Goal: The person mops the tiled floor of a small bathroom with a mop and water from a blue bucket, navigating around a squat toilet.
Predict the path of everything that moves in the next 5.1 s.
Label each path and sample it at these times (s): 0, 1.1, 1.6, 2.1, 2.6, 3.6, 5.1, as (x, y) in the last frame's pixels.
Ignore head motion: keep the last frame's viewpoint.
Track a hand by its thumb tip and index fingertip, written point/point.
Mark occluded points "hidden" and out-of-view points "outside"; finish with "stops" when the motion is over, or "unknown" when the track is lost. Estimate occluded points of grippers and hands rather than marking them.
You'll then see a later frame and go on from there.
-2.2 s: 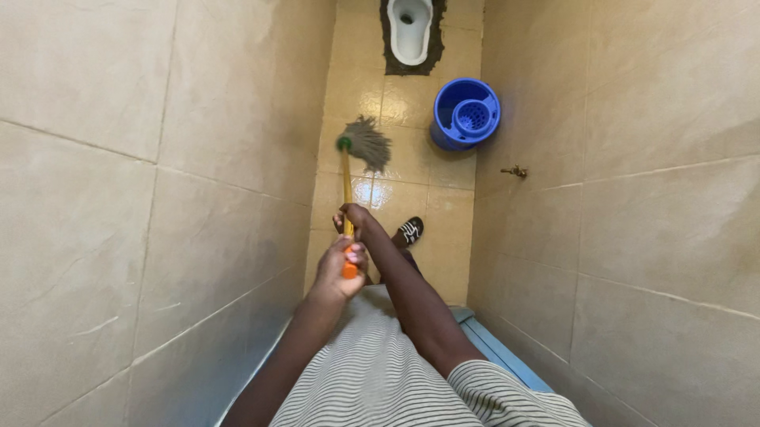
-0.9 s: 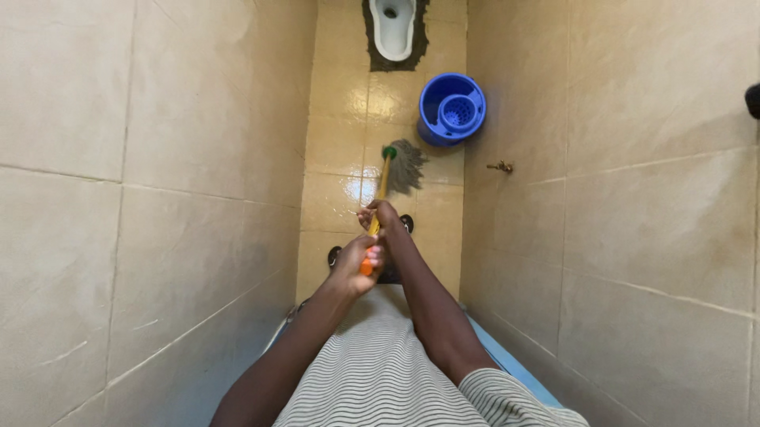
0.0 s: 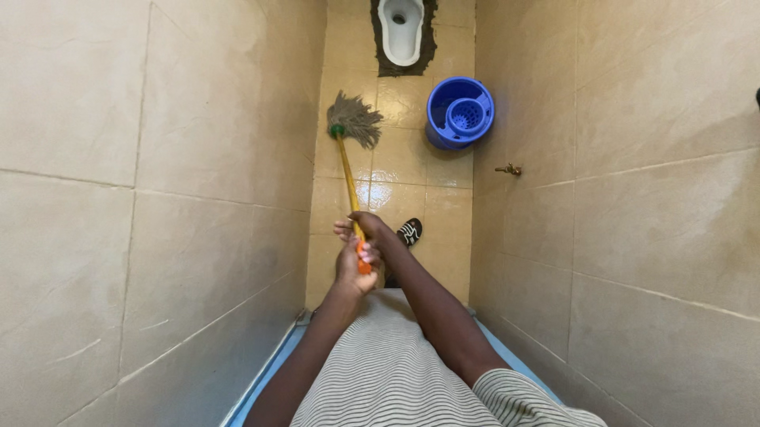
string mop with yellow handle and orange tip: (350, 184) (369, 198) (365, 205) (432, 216) (377, 181) (409, 136) (339, 123)
left hand: (355, 236)/(361, 240) (341, 253)/(344, 261) (378, 227)/(380, 230) (389, 213)/(394, 215) (347, 151)/(353, 148) (400, 187)/(399, 169) (327, 169)/(338, 168)
right hand: (348, 214)/(337, 222) (346, 231)/(346, 233) (364, 211)/(361, 213) (413, 213)/(411, 214) (361, 174)/(349, 180) (397, 156)/(399, 160) (376, 196)/(370, 199)

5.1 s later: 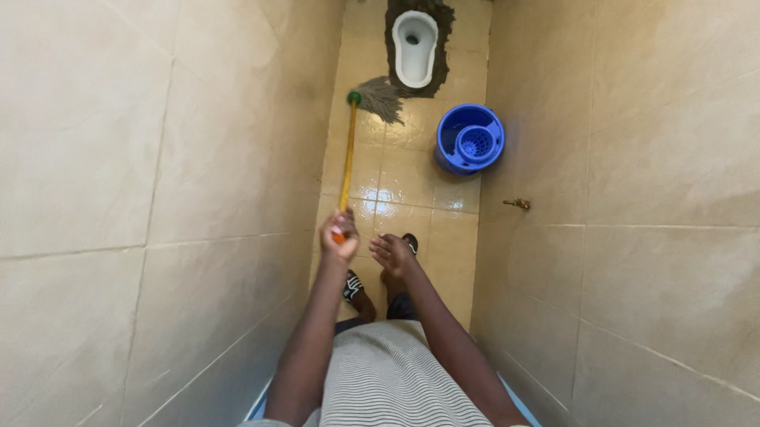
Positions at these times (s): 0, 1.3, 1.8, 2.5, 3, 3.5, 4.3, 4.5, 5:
string mop with yellow handle and orange tip: (349, 160) (383, 207) (482, 269) (454, 199) (436, 182) (470, 161) (464, 97) (441, 84) (428, 94)
left hand: (335, 207)/(347, 206) (401, 258)/(406, 239) (476, 252)/(495, 208) (413, 213)/(435, 218) (395, 173)/(415, 189) (435, 135)/(444, 150) (428, 53)/(434, 71) (392, 34)/(402, 47) (375, 38)/(383, 64)
right hand: (384, 232)/(377, 234) (392, 188)/(382, 190) (486, 147)/(426, 154) (438, 168)/(416, 175) (422, 161)/(395, 167) (437, 189)/(426, 191) (460, 199)/(454, 202) (450, 190)/(444, 193) (437, 183)/(431, 185)

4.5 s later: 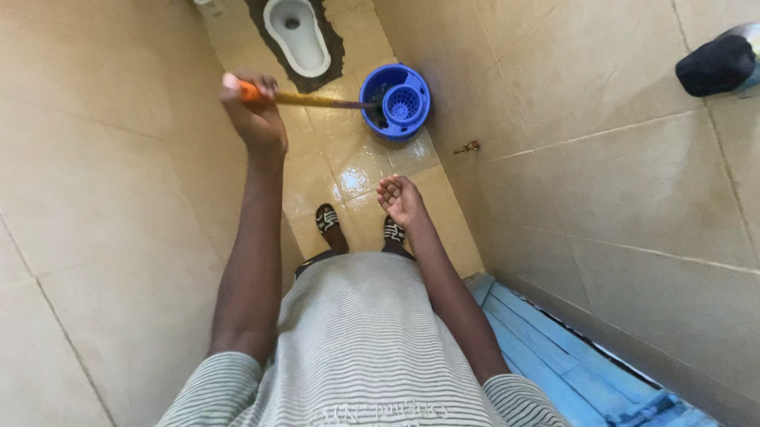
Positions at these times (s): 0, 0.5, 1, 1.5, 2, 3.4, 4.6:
string mop with yellow handle and orange tip: (318, 102) (310, 121) (296, 113) (326, 108) (296, 84) (310, 92) (329, 99)
left hand: (237, 81)/(258, 86) (221, 97)/(248, 114) (190, 68)/(232, 97) (265, 87)/(294, 106) (210, 47)/(258, 74) (244, 50)/(278, 78) (256, 54)/(283, 79)
right hand: (395, 173)/(391, 179) (379, 172)/(375, 177) (385, 167)/(381, 172) (397, 165)/(393, 169) (402, 161)/(397, 164) (403, 166)/(399, 170) (414, 166)/(410, 171)

